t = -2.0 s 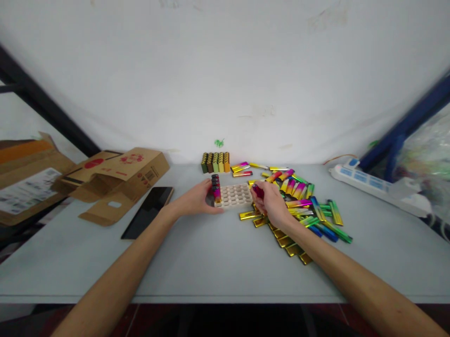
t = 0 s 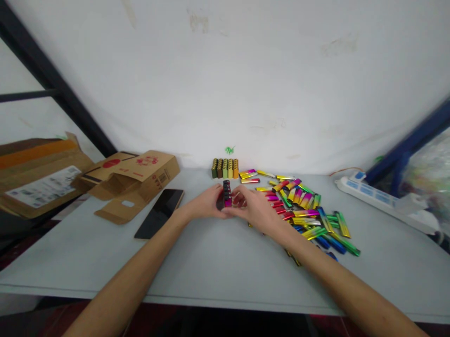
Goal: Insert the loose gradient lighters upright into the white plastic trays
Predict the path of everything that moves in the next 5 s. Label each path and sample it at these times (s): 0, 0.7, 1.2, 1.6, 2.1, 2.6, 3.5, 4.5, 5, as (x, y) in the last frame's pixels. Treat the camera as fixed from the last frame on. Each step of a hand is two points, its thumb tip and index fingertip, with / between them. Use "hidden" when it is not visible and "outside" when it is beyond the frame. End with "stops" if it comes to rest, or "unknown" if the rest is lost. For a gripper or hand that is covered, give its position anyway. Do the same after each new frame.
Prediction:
red-gold gradient lighter: (251, 181) (250, 180) (261, 180) (266, 189) (267, 192) (267, 192) (265, 193) (235, 188) (236, 188)
right hand: (227, 205)/(233, 199) (254, 182)/(255, 179) (268, 179)/(267, 175) (269, 178)/(264, 179) (263, 180)/(264, 195) (263, 181)/(264, 196) (260, 178)/(259, 194) (233, 187)/(237, 183) (235, 187)/(237, 183)

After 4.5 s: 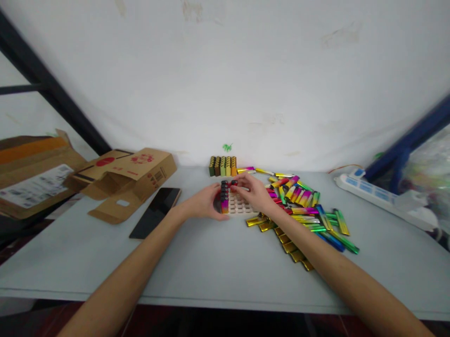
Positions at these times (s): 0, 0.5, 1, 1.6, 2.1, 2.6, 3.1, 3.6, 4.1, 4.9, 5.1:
magenta-gold gradient lighter: (246, 169) (246, 169) (246, 169) (247, 171) (251, 175) (263, 180) (275, 178) (263, 187) (263, 196) (256, 194) (253, 192)
gold gradient lighter: (245, 172) (245, 172) (245, 172) (245, 172) (248, 178) (257, 185) stops
right hand: (231, 185)/(234, 181) (232, 186)/(235, 181) (232, 192)/(230, 185) (253, 173)/(246, 172) (251, 177)/(246, 178) (259, 187)/(257, 182) (267, 182)/(267, 180) (258, 188)/(253, 192) (259, 184)/(263, 204) (257, 181)/(247, 197) (250, 186)/(244, 191)

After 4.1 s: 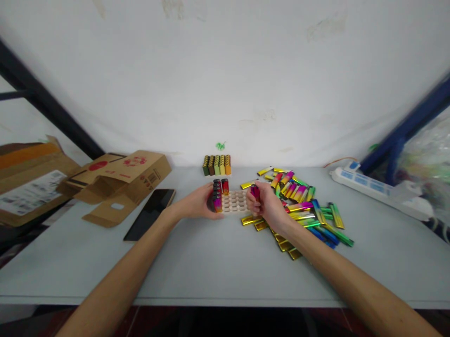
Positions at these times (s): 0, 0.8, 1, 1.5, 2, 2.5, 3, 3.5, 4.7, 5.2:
magenta-gold gradient lighter: (255, 193) (247, 192) (241, 190) (224, 192) stops
red-gold gradient lighter: hidden hidden hidden hidden hidden hidden (272, 208) (273, 205) (262, 187) (260, 191)
right hand: (250, 181)/(256, 201) (247, 179)/(239, 195) (241, 184)/(236, 189) (229, 193)/(227, 191) (228, 192)/(226, 189) (242, 188)/(243, 192) (274, 203)/(272, 201) (275, 206)/(274, 203) (257, 175)/(256, 185) (254, 187)/(260, 199)

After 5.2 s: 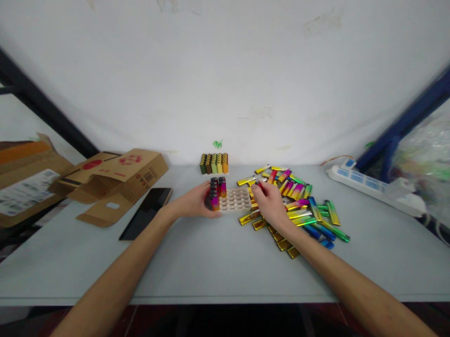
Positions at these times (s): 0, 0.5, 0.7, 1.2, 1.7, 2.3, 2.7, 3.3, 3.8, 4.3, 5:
red-gold gradient lighter: (257, 189) (244, 186) (234, 194) (222, 194) (220, 195) (221, 191) stops
red-gold gradient lighter: hidden hidden hidden hidden hidden hidden (275, 210) (274, 192) (269, 183) (262, 186) (261, 187)
right hand: (251, 185)/(258, 197) (242, 185)/(237, 187) (233, 191)/(233, 197) (226, 195)/(224, 190) (226, 195)/(222, 184) (248, 196)/(248, 198) (267, 205)/(271, 201) (268, 197)/(269, 193) (264, 175)/(261, 175) (258, 172)/(258, 191) (257, 177)/(262, 193)

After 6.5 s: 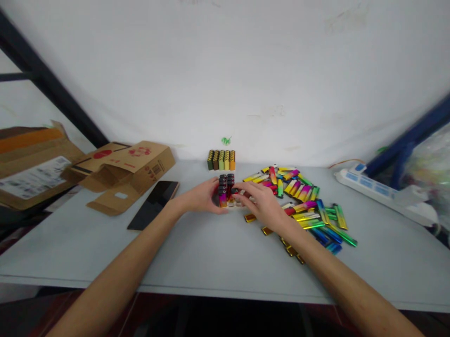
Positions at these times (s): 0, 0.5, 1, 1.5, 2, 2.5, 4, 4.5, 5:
red-gold gradient lighter: hidden hidden (267, 192) (269, 182) (273, 182) (272, 186) (269, 189) (271, 189) (263, 187)
right hand: (234, 195)/(229, 191) (236, 196)/(236, 198) (273, 191)/(267, 188) (272, 183)/(270, 177) (272, 170)/(263, 175) (258, 180)/(274, 194) (255, 184)/(269, 198) (260, 185)/(271, 198) (254, 184)/(254, 188)

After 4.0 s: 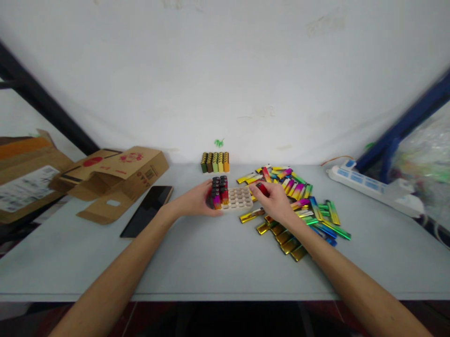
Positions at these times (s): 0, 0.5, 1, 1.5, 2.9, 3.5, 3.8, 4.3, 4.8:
red-gold gradient lighter: (262, 189) (264, 190) (257, 187) (236, 197) (227, 199) stops
red-gold gradient lighter: (261, 194) (261, 194) (261, 194) (261, 194) (261, 194) (262, 193) (262, 193) (265, 178) (261, 182)
right hand: (248, 185)/(263, 198) (253, 186)/(265, 198) (248, 185)/(248, 189) (231, 199)/(228, 193) (224, 204)/(224, 197) (244, 195)/(245, 194) (262, 195)/(257, 194) (263, 180)/(262, 173) (259, 177)/(256, 176)

